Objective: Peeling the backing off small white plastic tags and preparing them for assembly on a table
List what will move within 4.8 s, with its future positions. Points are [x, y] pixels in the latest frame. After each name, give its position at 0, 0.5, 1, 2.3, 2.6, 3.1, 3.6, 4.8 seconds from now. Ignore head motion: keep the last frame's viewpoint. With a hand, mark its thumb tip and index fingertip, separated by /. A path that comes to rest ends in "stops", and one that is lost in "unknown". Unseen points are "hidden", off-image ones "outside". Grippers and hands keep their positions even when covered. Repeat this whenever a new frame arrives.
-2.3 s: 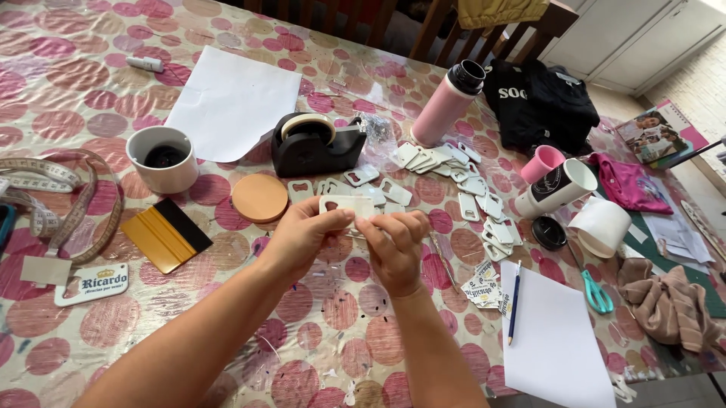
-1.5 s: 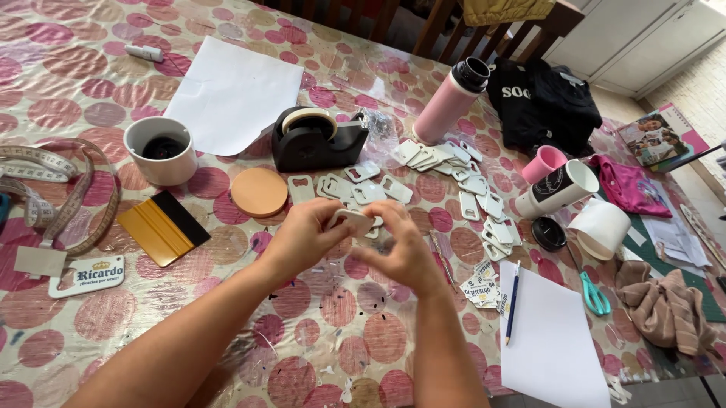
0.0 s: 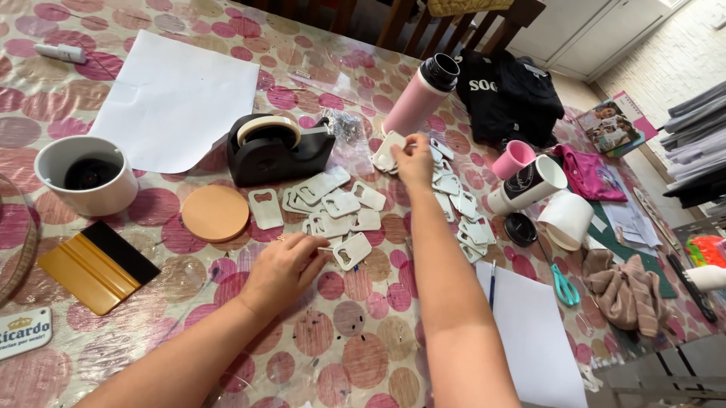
white bottle-opener tag: [391, 147] [362, 280] [373, 321] [299, 265] [298, 267] [299, 268] [310, 274] [308, 276]
small printed paper label: hidden hidden hidden [318, 266] [372, 233] [346, 250] [320, 251] [320, 253]
left hand: [328, 256]/[330, 243] [352, 262]/[367, 284] [358, 337]/[357, 335] [285, 269]/[290, 244] [286, 270]/[291, 249] [285, 271]/[291, 251] [292, 283]/[303, 262] [289, 284]/[302, 262]
right hand: [389, 150]/[400, 144] [369, 282]/[377, 275] [419, 311]/[425, 302] [332, 268]/[337, 248] [380, 247]/[380, 245] [362, 256]/[370, 245] [335, 271]/[327, 271] [330, 273]/[325, 271]

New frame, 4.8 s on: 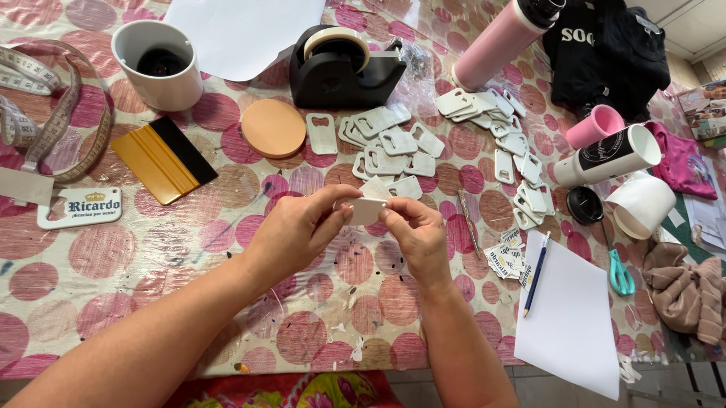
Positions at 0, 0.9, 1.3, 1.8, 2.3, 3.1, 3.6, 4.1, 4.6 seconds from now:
white bottle-opener tag: [362, 211] [359, 209] [358, 209] [359, 207] [359, 209] [353, 200] [356, 204] [354, 202] [349, 199]
small printed paper label: [375, 190] [372, 187] [373, 188] [374, 187] [374, 190] [372, 207] [366, 206] [366, 204] [404, 202]
left hand: [343, 214]/[360, 194] [347, 211]/[358, 191] [348, 211]/[358, 192] [348, 207]/[357, 188] [346, 208]/[356, 190] [330, 188]/[349, 177] [348, 209]/[355, 185] [347, 206]/[351, 182] [342, 199]/[346, 179]
right hand: [382, 213]/[377, 209] [387, 201]/[375, 210] [386, 197]/[374, 210] [393, 196]/[375, 215] [382, 204]/[375, 217] [390, 208]/[387, 202] [376, 204]/[387, 197] [383, 202]/[389, 196] [395, 205]/[400, 199]

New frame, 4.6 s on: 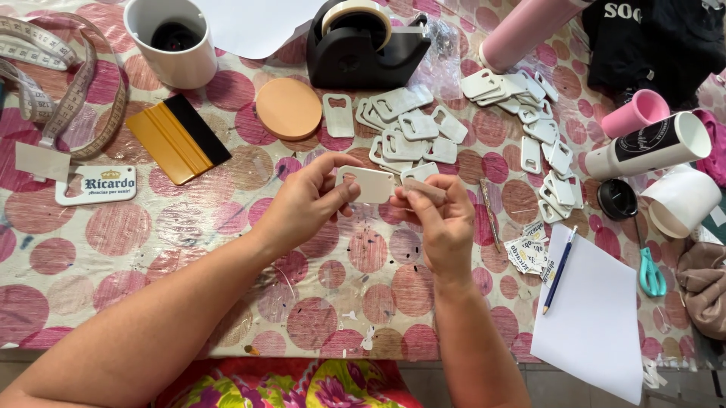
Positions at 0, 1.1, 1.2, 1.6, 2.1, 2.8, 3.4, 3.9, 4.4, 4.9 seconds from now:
small printed paper label: [423, 190] [380, 190] stops
left hand: [357, 185]/[362, 164] [361, 195]/[367, 169] [360, 193]/[365, 170] [359, 190]/[366, 162] [357, 191]/[364, 163] [356, 192]/[364, 164] [357, 194]/[364, 167] [356, 194]/[359, 180] [355, 194]/[356, 185] [356, 195]/[357, 186]
right hand: [413, 193]/[418, 187] [389, 198]/[412, 177] [388, 198]/[413, 176] [399, 196]/[414, 175] [394, 198]/[414, 186] [393, 198]/[414, 187] [394, 198]/[416, 189] [397, 197]/[415, 192] stops

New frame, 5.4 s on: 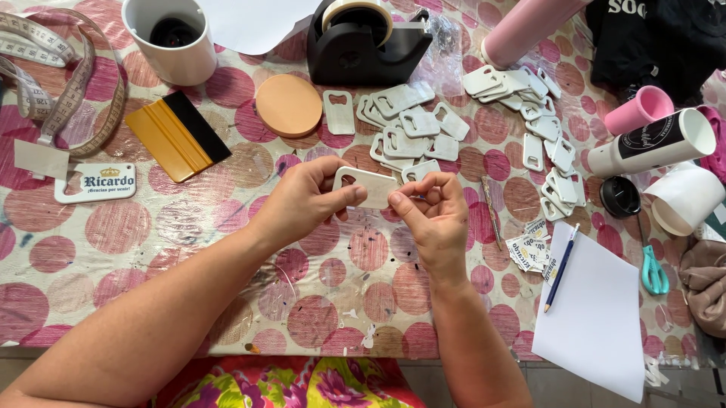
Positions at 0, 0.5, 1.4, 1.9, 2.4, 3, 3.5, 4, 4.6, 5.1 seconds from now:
white bottle-opener tag: [365, 188] [365, 188] [368, 192] [391, 170] [363, 74] [386, 73] [405, 72] [396, 126] [409, 131] [409, 131]
small printed paper label: [377, 190] [377, 190] [379, 195] [404, 172] hidden hidden [413, 70] [413, 126] [425, 130] [427, 132]
strip of clear tape: hidden hidden hidden hidden hidden [434, 22] [471, 23] [424, 126] [434, 130] [424, 136]
left hand: [358, 193]/[357, 183] [356, 191]/[357, 180] [365, 199]/[366, 188] [390, 177]/[385, 180] [356, 70]/[361, 60] [394, 54]/[392, 52] [401, 70]/[399, 61] [405, 134]/[401, 139] [419, 141]/[422, 134] [425, 138]/[414, 148]
right hand: [395, 194]/[421, 187] [394, 194]/[423, 195] [389, 199]/[423, 193] [413, 177]/[451, 170] [423, 8]/[417, 4] [441, 45]/[441, 51] [472, 33]/[467, 23] [427, 142]/[450, 133] [423, 137]/[440, 143] [421, 155]/[426, 148]

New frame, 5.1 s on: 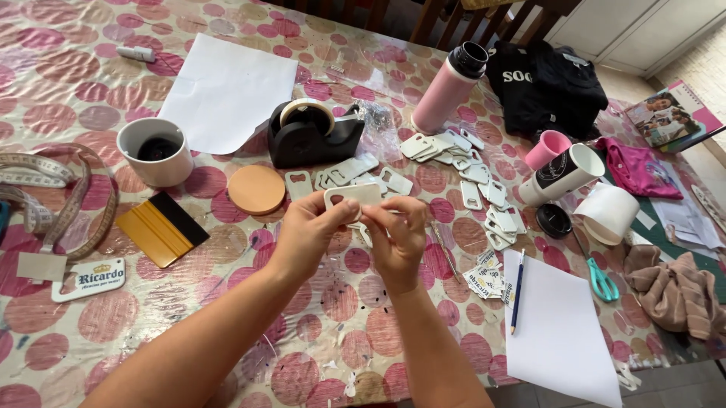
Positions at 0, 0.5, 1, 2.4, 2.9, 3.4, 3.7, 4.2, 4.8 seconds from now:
white bottle-opener tag: [353, 197] [362, 218] [365, 225] [355, 186] stops
white bottle-opener tag: hidden hidden hidden [415, 149] [420, 150] [375, 221] [375, 258] [342, 266] [334, 255]
small printed paper label: [363, 196] [369, 217] [374, 227] hidden hidden hidden hidden hidden hidden
small printed paper label: hidden hidden hidden hidden hidden hidden hidden [483, 285] [408, 246]
left hand: [361, 201]/[356, 210] [364, 222]/[355, 222] [374, 227]/[367, 234] [365, 244]/[364, 229] [365, 246]/[365, 230] [366, 224]/[383, 235] [367, 260]/[375, 251] [335, 267]/[342, 258] [326, 256]/[332, 239]
right hand: [362, 214]/[365, 208] [384, 230]/[373, 227] [377, 232]/[374, 207] [404, 159]/[430, 147] [414, 164]/[434, 141] [397, 228]/[398, 221] [444, 282]/[439, 271] [485, 299]/[481, 289] [419, 254]/[420, 237]

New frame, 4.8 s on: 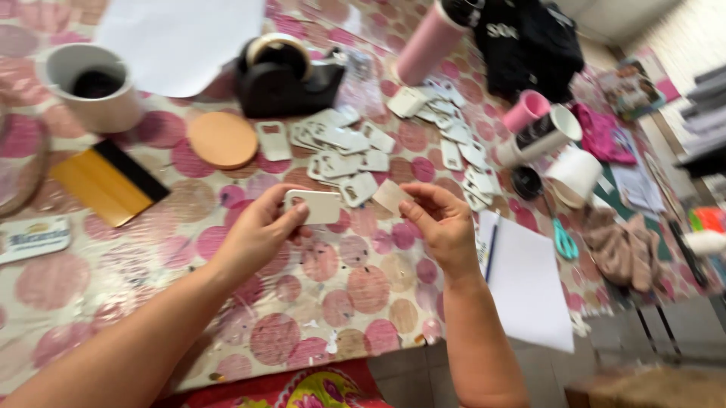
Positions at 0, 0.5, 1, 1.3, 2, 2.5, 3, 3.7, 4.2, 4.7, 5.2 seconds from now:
white bottle-opener tag: [312, 206] [297, 195] [304, 197] [305, 198] [298, 192] [297, 192] [300, 196] stops
small printed paper label: [391, 197] [334, 188] [310, 199] [314, 199] [308, 193] [307, 193] [308, 196] stops
left hand: [303, 207]/[310, 190] [288, 193]/[296, 175] [288, 192]/[300, 179] [300, 211]/[300, 182] [294, 199]/[292, 177] [294, 199]/[292, 177] [296, 203]/[294, 182] [293, 202]/[298, 190] stops
right hand: [402, 205]/[404, 187] [352, 184]/[352, 177] [319, 197]/[330, 187] [323, 192]/[334, 188] [327, 198]/[336, 186] [325, 199]/[339, 190] [324, 199]/[336, 190] [324, 199]/[339, 195] [324, 199]/[335, 195] stops

